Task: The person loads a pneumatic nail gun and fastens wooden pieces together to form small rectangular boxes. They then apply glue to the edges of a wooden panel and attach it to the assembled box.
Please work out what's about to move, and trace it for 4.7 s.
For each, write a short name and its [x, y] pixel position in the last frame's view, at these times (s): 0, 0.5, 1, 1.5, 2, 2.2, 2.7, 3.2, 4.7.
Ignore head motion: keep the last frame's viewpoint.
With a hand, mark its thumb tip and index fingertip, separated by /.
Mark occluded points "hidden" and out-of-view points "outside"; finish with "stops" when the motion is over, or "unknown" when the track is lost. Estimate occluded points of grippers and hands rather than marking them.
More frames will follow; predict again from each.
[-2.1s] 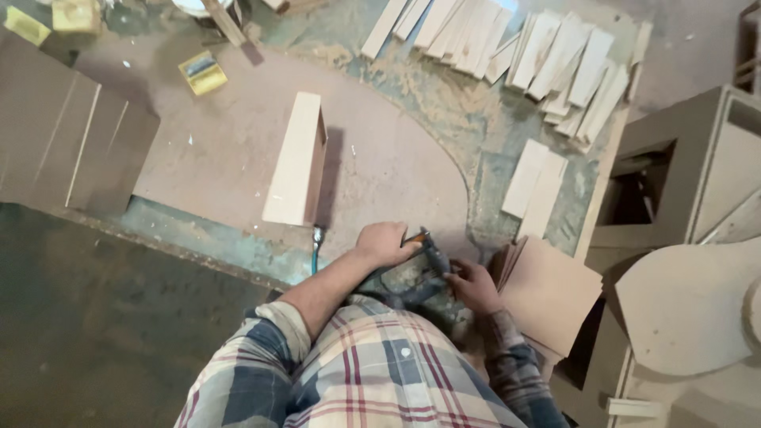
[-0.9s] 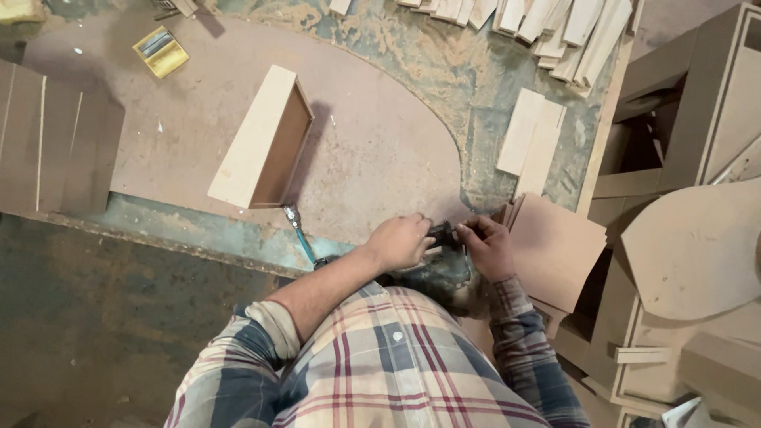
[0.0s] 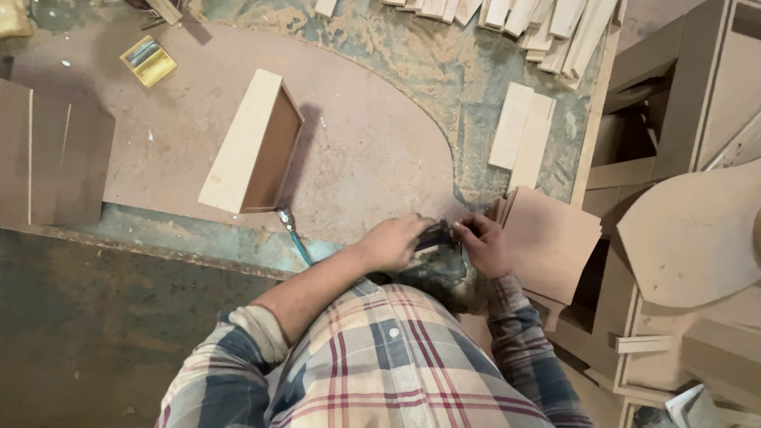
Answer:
pneumatic nail gun: [428, 256] [421, 256] [419, 257] [418, 259] [416, 258] [413, 260] [412, 257] [410, 250] [400, 245]
left hand: [414, 244]/[432, 223] [421, 239]/[402, 239] [418, 235]/[410, 233] [424, 238]/[409, 235] [421, 238]/[407, 234] [419, 238]/[405, 236] [415, 236]/[401, 234] [414, 225]/[404, 225] [408, 215]/[400, 213]
right hand: [456, 225]/[456, 229] [460, 222]/[457, 226] [458, 224]/[454, 229] [455, 225]/[454, 229] [457, 223]/[454, 229] [456, 225]/[453, 232] [454, 219]/[451, 227] [451, 212]/[451, 212] [464, 234]/[454, 227]

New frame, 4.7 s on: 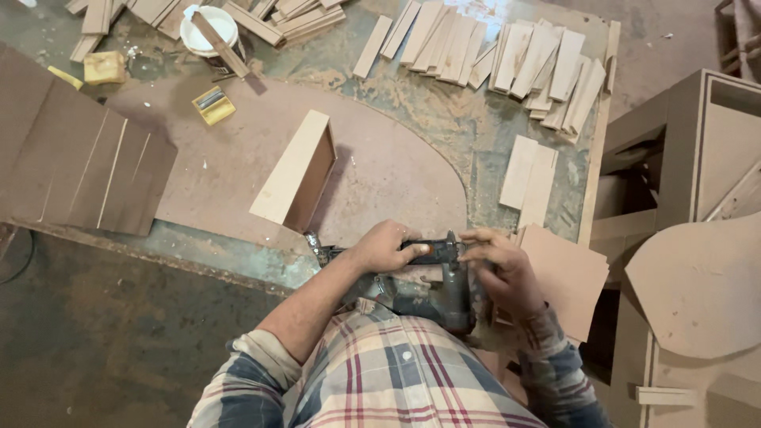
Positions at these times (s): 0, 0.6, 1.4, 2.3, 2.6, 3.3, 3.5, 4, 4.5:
right hand: [477, 266]/[467, 258] [470, 254]/[473, 245] [469, 252]/[468, 246] [465, 254]/[464, 248] [465, 271]/[456, 263] [469, 254]/[462, 252] [470, 254]/[460, 254] [470, 256]/[463, 264] [468, 263]/[465, 262]

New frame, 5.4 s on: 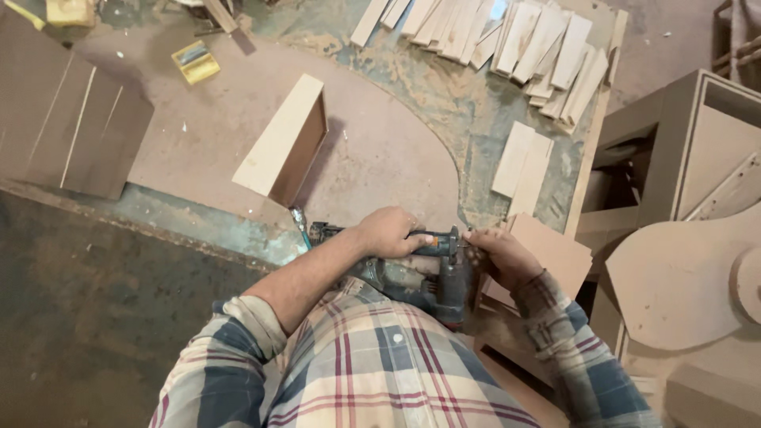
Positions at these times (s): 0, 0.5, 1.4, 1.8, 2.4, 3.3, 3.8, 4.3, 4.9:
small black hex key: [467, 239] [468, 241] [470, 245] [464, 244] [477, 247] [479, 241] [483, 249] [487, 225] [472, 219]
right hand: [468, 235]/[471, 249] [470, 265]/[460, 252] [470, 246]/[467, 247] [466, 239]/[464, 251] [489, 256]/[495, 258] [489, 246]/[483, 239] [456, 248]/[455, 248] [486, 235]/[478, 233] [472, 234]/[471, 223]

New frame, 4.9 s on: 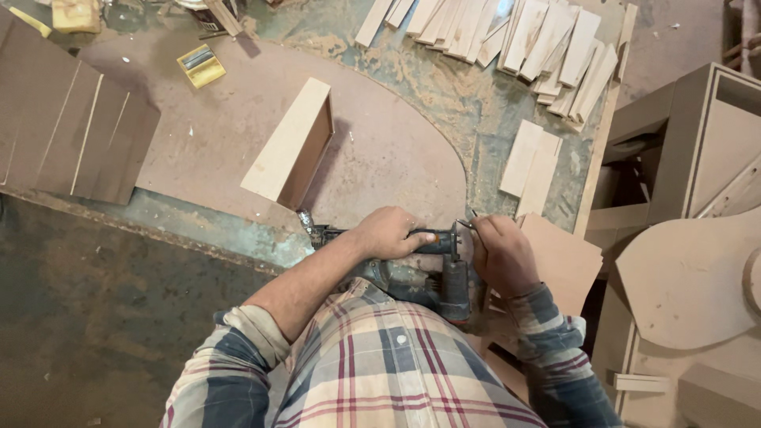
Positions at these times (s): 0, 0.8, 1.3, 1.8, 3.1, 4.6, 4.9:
pneumatic nail gun: [419, 266] [420, 269] [420, 269] [429, 256] [344, 273] [242, 321] [254, 312]
small black hex key: [473, 216] [480, 215] [478, 223] hidden hidden hidden [334, 273]
left hand: [430, 240]/[420, 239] [432, 241]/[418, 241] [431, 243]/[421, 242] [427, 215]/[422, 216] [336, 229]/[341, 248] [254, 295]/[228, 288] [253, 294]/[229, 287]
right hand: [474, 232]/[472, 220] [483, 236]/[474, 222] [483, 245]/[478, 231] [476, 251]/[468, 255] [426, 262]/[423, 266] [334, 290]/[340, 276] [330, 295]/[333, 284]

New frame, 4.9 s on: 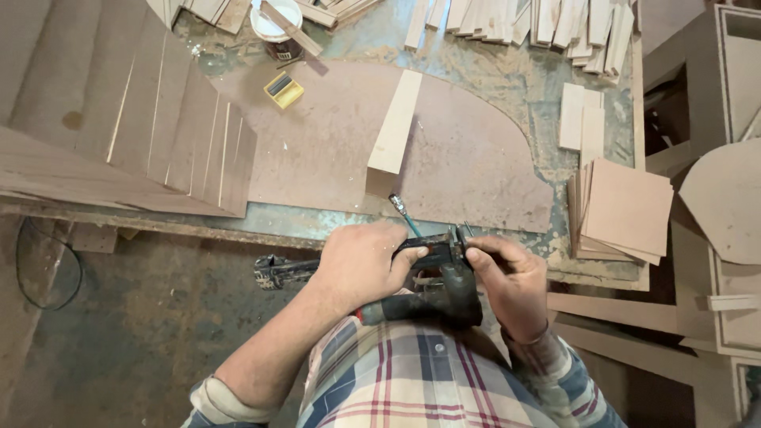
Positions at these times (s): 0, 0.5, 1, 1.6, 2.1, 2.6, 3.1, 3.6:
pneumatic nail gun: [414, 278] [412, 277] [419, 266] [407, 257] stops
small black hex key: [471, 235] [487, 241] [496, 227] [505, 243] [494, 243] [494, 255] [492, 255] [492, 246]
left hand: [423, 252]/[394, 255] [431, 254]/[404, 255] [432, 256]/[405, 251] [434, 261]/[407, 253] [421, 254]/[402, 248] [405, 248]/[402, 247] stops
right hand: [473, 254]/[471, 246] [478, 251]/[473, 236] [487, 260]/[491, 236] [490, 268]/[502, 256] [480, 275]/[492, 268] [481, 277]/[494, 274] [480, 278]/[492, 271] [483, 267]/[491, 260]

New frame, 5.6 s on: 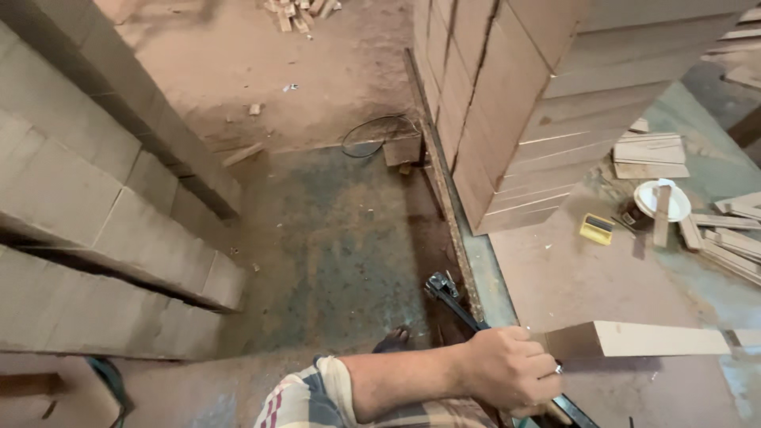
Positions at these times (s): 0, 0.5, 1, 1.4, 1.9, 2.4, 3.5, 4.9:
pneumatic nail gun: [529, 380] [510, 309] [547, 368] [536, 373] [519, 411] [521, 412] [519, 418] [514, 420]
small black hex key: hidden hidden hidden [619, 415] [590, 416] [595, 425] outside outside
left hand: [543, 396]/[531, 380] [586, 364]/[575, 359] [560, 359]/[551, 344] [545, 337]/[526, 325] [540, 380]/[529, 364] [544, 383]/[531, 365] [544, 392]/[529, 369] [539, 399]/[523, 376]

